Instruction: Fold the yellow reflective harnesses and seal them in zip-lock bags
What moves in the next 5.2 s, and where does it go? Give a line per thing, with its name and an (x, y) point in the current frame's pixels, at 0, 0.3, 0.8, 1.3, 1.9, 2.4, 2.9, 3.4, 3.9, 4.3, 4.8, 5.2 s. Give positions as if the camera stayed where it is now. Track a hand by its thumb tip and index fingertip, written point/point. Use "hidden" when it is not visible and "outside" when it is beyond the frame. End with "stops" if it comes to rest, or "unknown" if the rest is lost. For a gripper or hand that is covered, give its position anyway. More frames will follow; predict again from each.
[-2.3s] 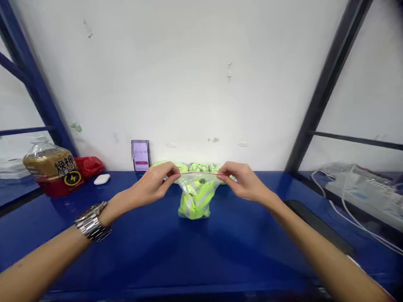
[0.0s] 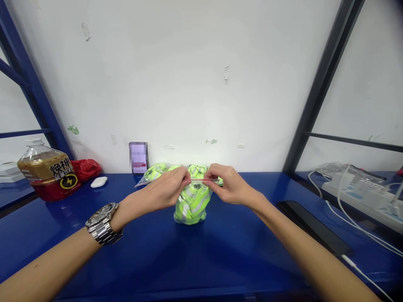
sealed zip-lock bag with yellow harness: (192, 202) (192, 204) (191, 205) (191, 202) (193, 203) (249, 165) (239, 171) (243, 169) (245, 173) stops
yellow reflective harness with black buckle: (155, 173) (155, 173) (155, 173) (155, 173) (155, 173) (155, 173) (157, 170) (145, 160) (195, 192) (193, 190) (186, 183) (186, 184)
clear zip-lock bag with red strip: (152, 174) (152, 174) (152, 174) (152, 174) (152, 174) (152, 174) (156, 171) (143, 160) (197, 199) (195, 193) (189, 196) (191, 192)
left hand: (188, 181)/(186, 185) (192, 184)/(190, 187) (196, 186)/(191, 190) (186, 183)/(184, 186) (191, 180)/(193, 182) (149, 179)/(152, 172) (145, 181)/(151, 181) (130, 151)/(128, 161) (195, 212)/(193, 213) (189, 213)/(188, 219) (204, 204)/(198, 209) (197, 201)/(194, 210)
right hand: (208, 183)/(207, 184) (205, 184)/(205, 187) (201, 185)/(203, 188) (214, 183)/(211, 185) (200, 203)/(204, 187) (256, 167)/(251, 169) (242, 178)/(244, 183) (237, 165)/(241, 178) (198, 195)/(209, 211) (210, 183)/(218, 201) (196, 194)/(201, 210) (198, 196)/(198, 206)

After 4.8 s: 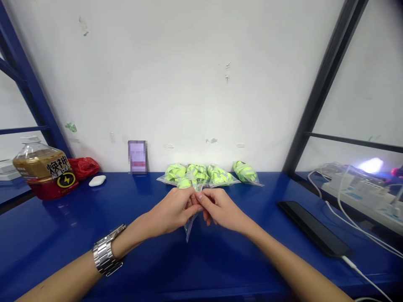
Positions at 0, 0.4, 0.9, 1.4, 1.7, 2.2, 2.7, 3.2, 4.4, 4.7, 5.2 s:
yellow reflective harness with black buckle: (185, 185) (184, 185) (193, 197) (198, 198) (185, 189) (182, 193) (192, 189) (198, 193) (217, 203) (217, 204) (213, 207)
clear zip-lock bag with red strip: (189, 198) (190, 193) (193, 201) (203, 201) (191, 189) (187, 193) (187, 190) (159, 192) (140, 208) (149, 199) (152, 187)
left hand: (203, 205)/(197, 210) (196, 202)/(193, 211) (180, 190)/(179, 195) (189, 191)/(186, 200) (165, 177)/(168, 181) (172, 181)/(163, 194) (167, 181)/(158, 191) (146, 178)/(138, 187) (142, 182)/(134, 182) (154, 200)/(155, 195) (156, 174)/(155, 173)
right hand: (196, 195)/(200, 211) (198, 197)/(197, 207) (212, 199)/(215, 209) (211, 186)/(214, 193) (214, 183)/(218, 185) (207, 187)/(206, 198) (212, 188)/(213, 188) (224, 185)/(229, 190) (240, 175)/(245, 174) (241, 176)/(242, 175) (225, 208)/(218, 182)

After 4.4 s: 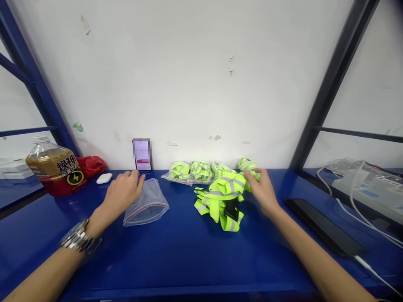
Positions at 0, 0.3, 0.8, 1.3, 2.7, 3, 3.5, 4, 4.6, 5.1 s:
yellow reflective harness with black buckle: (222, 200) (223, 201) (218, 204) (217, 198) (210, 185) (204, 185) (206, 184) (209, 184) (208, 185) (208, 187)
clear zip-lock bag with red strip: (146, 204) (154, 196) (157, 183) stops
left hand: (147, 179)/(140, 179) (159, 197)/(160, 192) (160, 171)/(159, 170) (217, 214)/(204, 197) (199, 239)/(208, 228) (200, 210)/(203, 197) (212, 223)/(216, 213) (203, 216)/(212, 206) (209, 215)/(207, 186) (193, 210)/(194, 202)
right hand: (246, 172)/(251, 170) (247, 172)/(248, 172) (230, 204)/(223, 178) (216, 174)/(218, 173) (229, 138)/(229, 140) (214, 154)/(212, 157) (225, 155)/(222, 153) (229, 150)/(230, 152) (209, 192)/(199, 179) (201, 223)/(197, 192)

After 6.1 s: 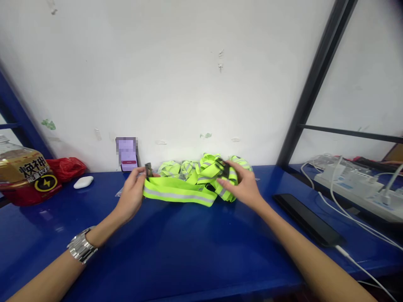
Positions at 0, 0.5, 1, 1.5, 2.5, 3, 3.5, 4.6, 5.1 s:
yellow reflective harness with black buckle: (196, 183) (193, 209) (196, 211) (194, 202) (195, 202) (199, 189) (208, 188) (201, 182) (202, 191)
left hand: (151, 172)/(152, 173) (175, 191)/(176, 196) (182, 237)/(178, 223) (179, 201)/(186, 194) (179, 197)/(183, 192) (181, 224)/(189, 214) (201, 192)/(205, 185) (193, 175)/(187, 169) (186, 210)/(191, 209)
right hand: (218, 180)/(222, 163) (207, 203)/(205, 179) (207, 204)/(204, 180) (204, 212)/(198, 187) (195, 222)/(191, 181) (208, 197)/(207, 175) (214, 185)/(215, 171) (212, 167)/(212, 165) (212, 204)/(205, 198)

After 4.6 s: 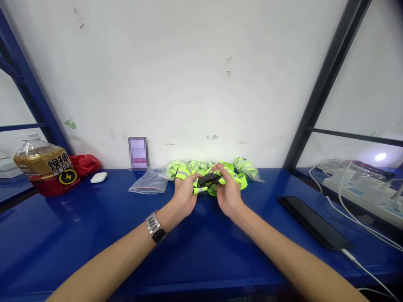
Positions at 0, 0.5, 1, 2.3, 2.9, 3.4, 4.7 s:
yellow reflective harness with black buckle: (209, 180) (209, 189) (211, 189) (200, 188) (204, 188) (205, 191) (193, 192)
left hand: (201, 173)/(195, 167) (194, 206)/(198, 206) (215, 222)/(216, 210) (202, 222)/(191, 218) (207, 224)/(203, 224) (207, 224)/(198, 215) (208, 241)/(211, 207)
right hand: (219, 167)/(219, 165) (218, 201)/(211, 196) (217, 212)/(212, 216) (195, 213)/(205, 217) (194, 212)/(209, 221) (205, 208)/(201, 203) (194, 231)/(196, 206)

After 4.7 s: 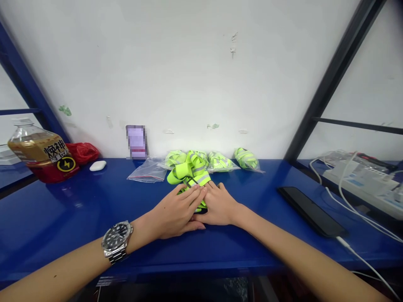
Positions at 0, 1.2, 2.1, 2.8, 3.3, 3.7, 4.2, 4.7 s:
yellow reflective harness with black buckle: (192, 181) (192, 188) (194, 186) (195, 181) (196, 181) (195, 187) (187, 193) (192, 190)
left hand: (206, 228)/(210, 195) (187, 208)/(192, 197) (192, 193)/(188, 184) (188, 191)/(187, 195) (189, 201)/(191, 191) (187, 201)/(185, 199) (194, 195)/(177, 195) (189, 188)/(182, 184)
right hand: (192, 218)/(195, 194) (199, 206)/(197, 203) (198, 193)/(202, 185) (194, 199)/(197, 193) (197, 201)/(197, 192) (196, 202)/(196, 194) (197, 189)/(197, 180) (198, 203)/(192, 185)

